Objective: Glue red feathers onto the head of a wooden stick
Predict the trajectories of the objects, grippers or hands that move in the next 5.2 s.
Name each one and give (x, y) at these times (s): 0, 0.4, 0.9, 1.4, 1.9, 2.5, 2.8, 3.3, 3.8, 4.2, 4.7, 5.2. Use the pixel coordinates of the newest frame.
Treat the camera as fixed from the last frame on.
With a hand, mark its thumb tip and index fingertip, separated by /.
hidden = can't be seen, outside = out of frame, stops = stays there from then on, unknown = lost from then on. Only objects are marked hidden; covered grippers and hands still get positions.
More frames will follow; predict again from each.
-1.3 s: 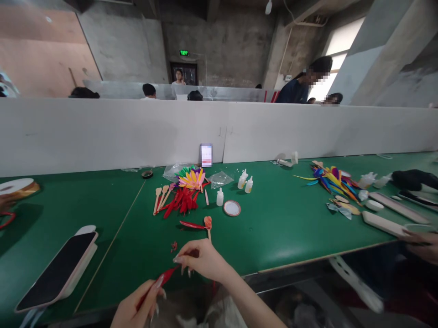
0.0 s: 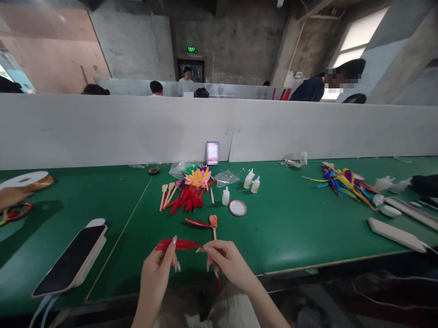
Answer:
red feather: (179, 244) (185, 237) (197, 215) (198, 217) stops
left hand: (177, 242)/(172, 267) (182, 233)/(180, 249) (195, 211)/(194, 216) (196, 213)/(194, 216) (195, 215)/(193, 216) (197, 214)/(195, 216) (196, 214)/(194, 215) (198, 216)/(195, 217) (187, 211)/(188, 213) (193, 211)/(192, 214) stops
right hand: (205, 246)/(200, 254) (212, 246)/(214, 259) (213, 238)/(220, 215) unknown

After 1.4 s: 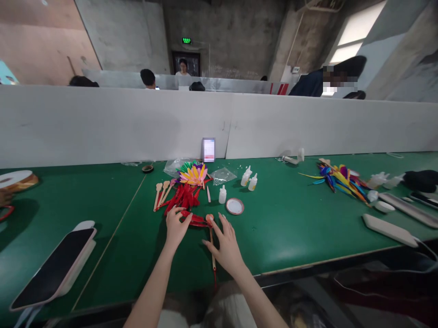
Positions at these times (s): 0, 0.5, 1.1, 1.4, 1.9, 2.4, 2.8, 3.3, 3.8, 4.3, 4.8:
left hand: (191, 214)/(189, 217) (191, 216)/(188, 217) (192, 215)/(190, 217) (192, 214)/(190, 215) (194, 216)/(191, 217) (181, 212)/(183, 214) (189, 212)/(187, 215) (189, 211)/(187, 215) (188, 211)/(187, 216) (181, 209)/(185, 215) (190, 212)/(188, 214)

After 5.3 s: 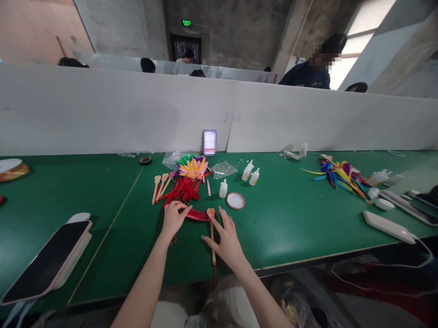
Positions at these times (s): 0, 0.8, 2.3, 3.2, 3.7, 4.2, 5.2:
left hand: (191, 206)/(188, 211) (181, 204)/(182, 205) (185, 212)/(186, 205) (186, 203)/(182, 204) (191, 206)/(187, 204) (184, 203)/(180, 203) (186, 207)/(184, 206)

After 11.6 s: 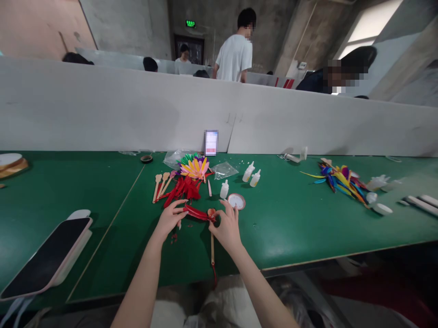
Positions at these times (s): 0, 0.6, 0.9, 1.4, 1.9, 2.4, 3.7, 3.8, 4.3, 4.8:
red feather: hidden hidden hidden hidden hidden hidden hidden hidden (187, 190) (212, 187)
left hand: (190, 211)/(187, 202) (187, 206)/(187, 202) (190, 203)/(188, 204) (193, 204)/(191, 204) (194, 203)/(192, 203) (192, 203)/(191, 202) (194, 195)/(187, 198) (194, 195)/(189, 199) (183, 187)/(183, 196) (200, 193)/(199, 204)
right hand: (214, 222)/(213, 219) (208, 227)/(210, 209) (206, 234)/(210, 212) (205, 236)/(208, 214) (204, 239)/(205, 217) (204, 239)/(205, 217) (231, 218)/(226, 218) (230, 212)/(225, 213) (200, 185)/(199, 191) (209, 183)/(200, 189)

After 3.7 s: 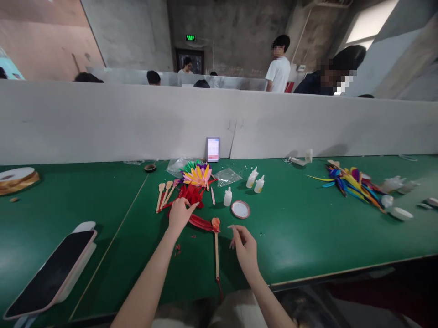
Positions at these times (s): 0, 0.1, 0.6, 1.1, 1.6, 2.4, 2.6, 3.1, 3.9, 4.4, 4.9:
red feather: hidden hidden (190, 199) (214, 196) (211, 199) (210, 195) (210, 195) (219, 197) (221, 194) stops
left hand: (197, 204)/(190, 207) (197, 204)/(192, 208) (185, 197)/(186, 206) (203, 203)/(201, 214) (195, 196)/(195, 198) (193, 197)/(192, 195) (193, 197)/(192, 195) (191, 195)/(197, 200) (205, 204)/(207, 211) (206, 204)/(203, 212) (210, 213)/(203, 218)
right hand: (235, 229)/(230, 229) (234, 223)/(229, 223) (202, 194)/(201, 200) (211, 192)/(203, 198) (208, 194)/(202, 199) (227, 185)/(216, 191) (228, 186)/(213, 195) (214, 191)/(210, 202) (214, 191)/(212, 206) (213, 193)/(210, 198) (211, 195)/(216, 208)

